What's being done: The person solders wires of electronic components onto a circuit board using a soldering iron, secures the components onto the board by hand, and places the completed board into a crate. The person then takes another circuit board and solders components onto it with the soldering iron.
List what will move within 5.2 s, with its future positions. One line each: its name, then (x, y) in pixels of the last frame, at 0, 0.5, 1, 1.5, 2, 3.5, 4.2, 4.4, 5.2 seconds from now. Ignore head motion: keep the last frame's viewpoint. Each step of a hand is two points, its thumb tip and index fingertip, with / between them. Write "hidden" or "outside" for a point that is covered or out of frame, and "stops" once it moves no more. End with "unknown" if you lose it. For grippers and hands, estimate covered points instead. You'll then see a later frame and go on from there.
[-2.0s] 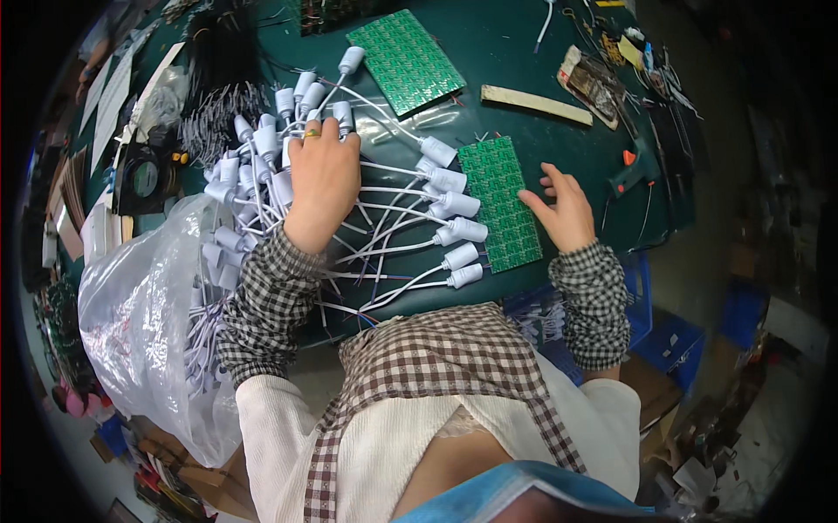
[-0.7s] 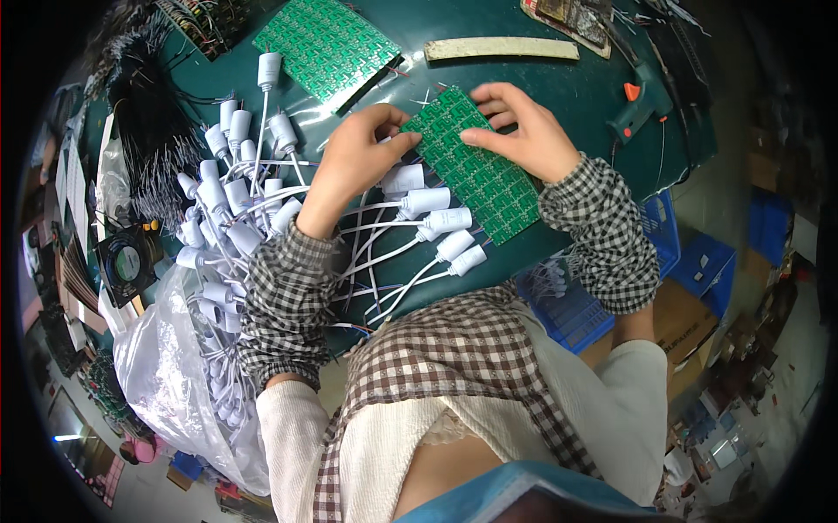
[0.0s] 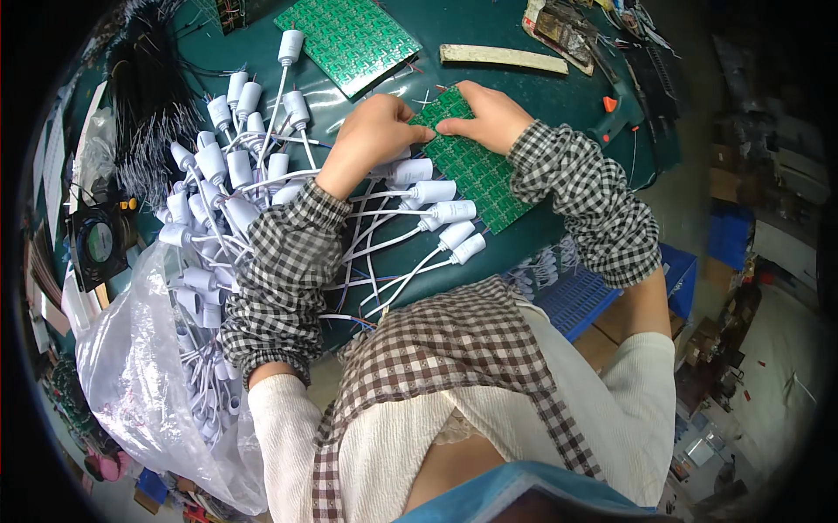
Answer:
green circuit board panel: (479, 160) (482, 160) (476, 161) (480, 161) (471, 159) (473, 156) (472, 167) (458, 153) (518, 142)
circuit board strip with attached white sockets: (433, 183) (436, 182) (438, 181) (438, 180) (436, 179) (439, 173) (439, 186) (428, 174) (462, 184)
left hand: (429, 137)/(402, 126) (429, 139)/(401, 122) (427, 134)/(399, 118) (441, 157)/(403, 111) (435, 151)/(399, 110) (441, 158)/(404, 101) (453, 186)/(421, 101) (442, 172)/(408, 93) (465, 159)/(445, 121)
right hand: (438, 129)/(453, 94) (431, 128)/(456, 94) (430, 127)/(459, 97) (455, 154)/(469, 120) (452, 147)/(478, 118) (461, 146)/(478, 104) (469, 179)/(492, 142) (466, 159)/(476, 119) (512, 150)/(518, 106)

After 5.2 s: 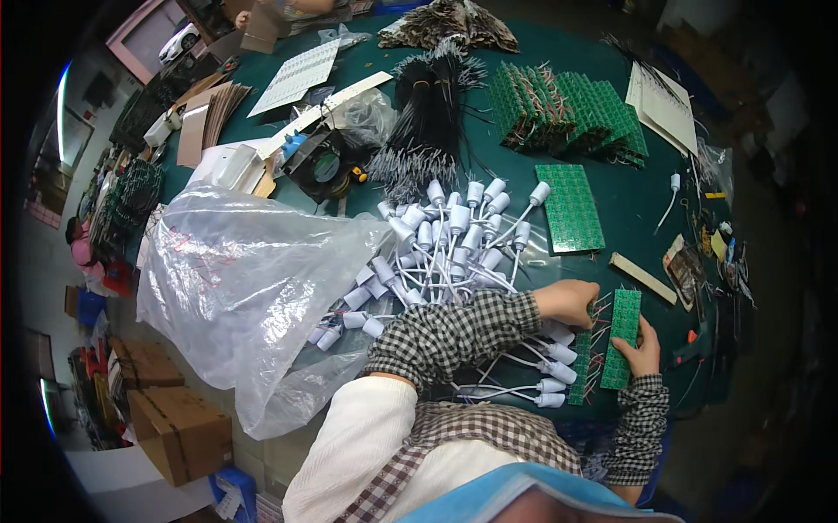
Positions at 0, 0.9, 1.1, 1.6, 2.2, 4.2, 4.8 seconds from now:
circuit board strip with attached white sockets: (572, 349) (590, 282) (597, 271) (592, 263) (623, 258) (605, 469) hidden
left hand: (587, 330)/(587, 300) (570, 230)/(565, 212) (568, 220)/(563, 202) (555, 193)/(559, 190) (593, 295)/(586, 257) (532, 328)/(543, 313) (530, 351)/(544, 331)
right hand: (615, 341)/(632, 313) (630, 343)/(637, 303) (582, 350)/(596, 293) (548, 315)/(557, 289) (575, 304)/(586, 284) (589, 459)/(586, 470) (653, 429)/(659, 422)

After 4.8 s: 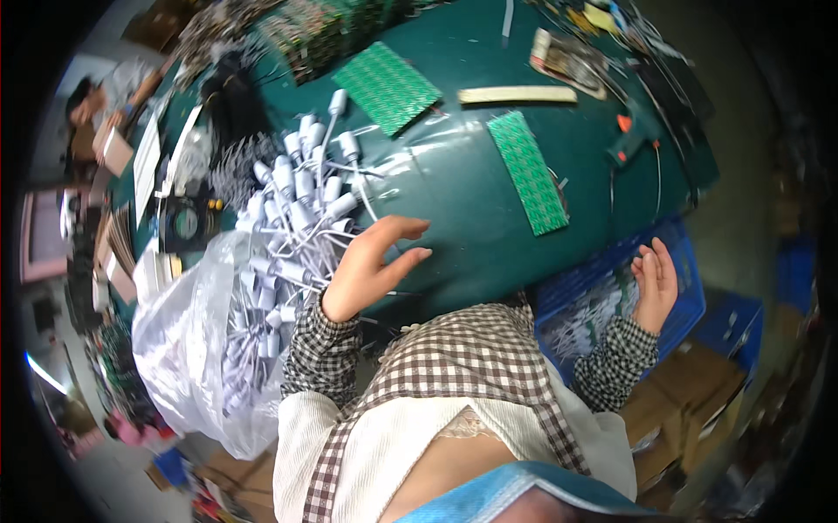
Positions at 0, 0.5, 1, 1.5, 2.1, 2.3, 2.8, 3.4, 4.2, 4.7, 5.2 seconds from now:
green circuit board panel: (529, 171) (529, 171) (529, 171) (478, 176) (467, 183) (462, 187) (452, 179) stops
left hand: (419, 254)/(420, 225) (338, 266)/(326, 242) (391, 300)/(372, 272) (380, 304)/(357, 272) (339, 161)/(332, 157) (330, 157)/(327, 152) (330, 221)/(326, 202) (333, 52)/(325, 52) (210, 12)/(206, 10) (656, 176)/(637, 153) (570, 393)/(590, 382)
right hand: (646, 255)/(651, 242) outside (490, 189)/(501, 141) (480, 212)/(486, 167) (485, 200)/(490, 172) (479, 191)/(480, 166) (472, 183)/(473, 152) (256, 289)/(230, 272) (362, 163)/(348, 137) outside outside

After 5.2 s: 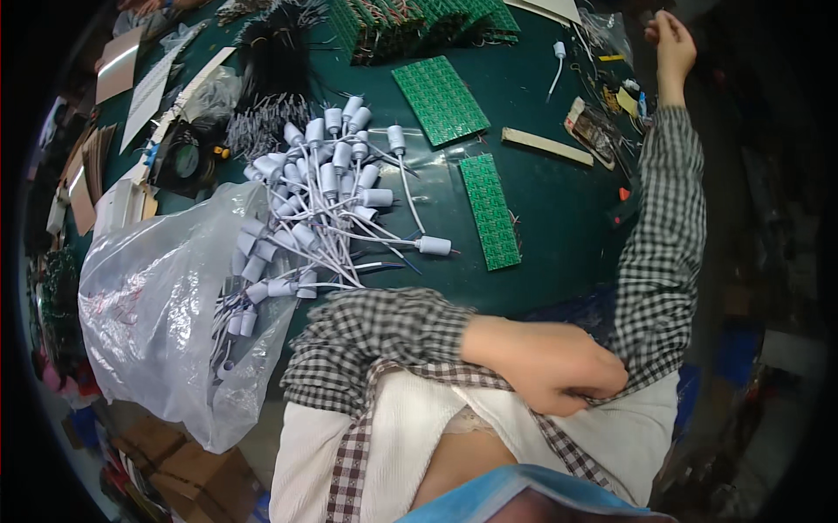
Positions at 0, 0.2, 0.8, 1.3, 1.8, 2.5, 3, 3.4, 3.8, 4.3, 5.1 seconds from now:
white lamp socket with cord: (395, 140) (395, 140) (457, 139) (456, 207) (458, 237) (457, 245) (455, 245) (448, 241) (446, 242) (448, 245) (431, 209)
left hand: (576, 403)/(592, 394) (481, 224)/(477, 201) (414, 183)/(413, 171) (415, 249)/(415, 239) (475, 253)/(462, 221) (475, 250)/(466, 239) (458, 240)/(459, 240) (459, 239)/(454, 233) (460, 242)/(456, 238) (460, 245)/(456, 244) (441, 209)/(438, 204)
right hand: (664, 23)/(661, 20) (569, 123)/(573, 106) (491, 224)/(506, 178) (466, 212)/(461, 194) (483, 227)/(475, 221) (476, 234)/(479, 224) (468, 233)/(470, 223) (467, 228)/(472, 221) (473, 231)/(474, 224) (474, 234)/(475, 227) (615, 206)/(634, 221)

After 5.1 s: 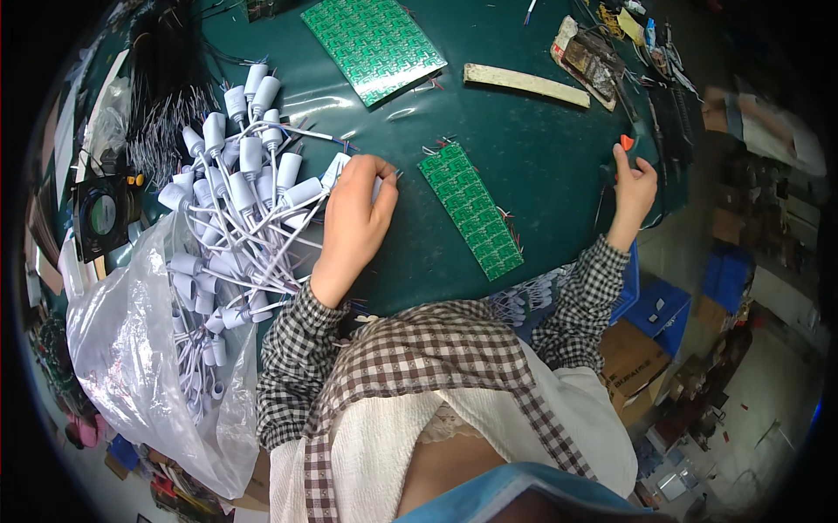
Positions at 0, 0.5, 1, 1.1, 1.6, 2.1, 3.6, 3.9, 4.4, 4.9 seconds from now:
green soldering gun with orange button: (638, 150) (638, 150) (638, 150) (638, 150) (638, 150) (638, 150) (638, 150) (641, 155) (672, 180) (590, 233)
flat cream-colored bar: (528, 84) (528, 84) (527, 84) (529, 85) (533, 165) stops
white lamp socket with cord: (377, 188) (390, 199) (396, 205) (398, 207) (404, 213) (397, 208) (377, 194) (383, 182) (386, 183) (390, 180)
left hand: (391, 182)/(387, 176) (403, 199)/(400, 191) (463, 252)/(468, 238) (456, 252)/(461, 239) (421, 213)/(417, 202) (414, 203)/(409, 197) (392, 189)/(386, 183) (395, 174)/(389, 170) stops
right hand: (614, 149)/(635, 164) (611, 148)/(628, 173) (514, 97)/(511, 66) (517, 95)/(511, 67) (529, 182)/(512, 160) (526, 187)/(507, 164) (551, 163)/(556, 147) (628, 158)/(636, 172) (645, 175)/(649, 180) (569, 248)/(571, 214)

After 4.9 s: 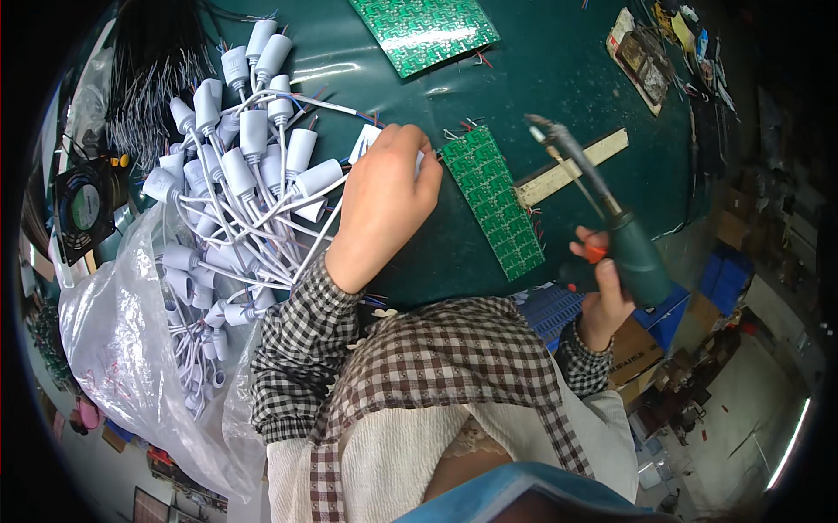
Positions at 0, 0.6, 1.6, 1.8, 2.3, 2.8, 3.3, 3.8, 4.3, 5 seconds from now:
green soldering gun with orange button: (630, 251) (560, 259) (551, 257) (548, 258) (560, 262) (560, 260) (562, 261) (567, 260) (566, 259) (557, 264)
right hand: (605, 262)/(610, 224) (515, 284)/(545, 239) (509, 279)/(535, 244) (508, 279)/(532, 247) (513, 280)/(538, 246) (513, 279)/(542, 243) (514, 277)/(545, 240) (519, 277)/(549, 238) (518, 277)/(548, 236) (511, 279)/(538, 245)

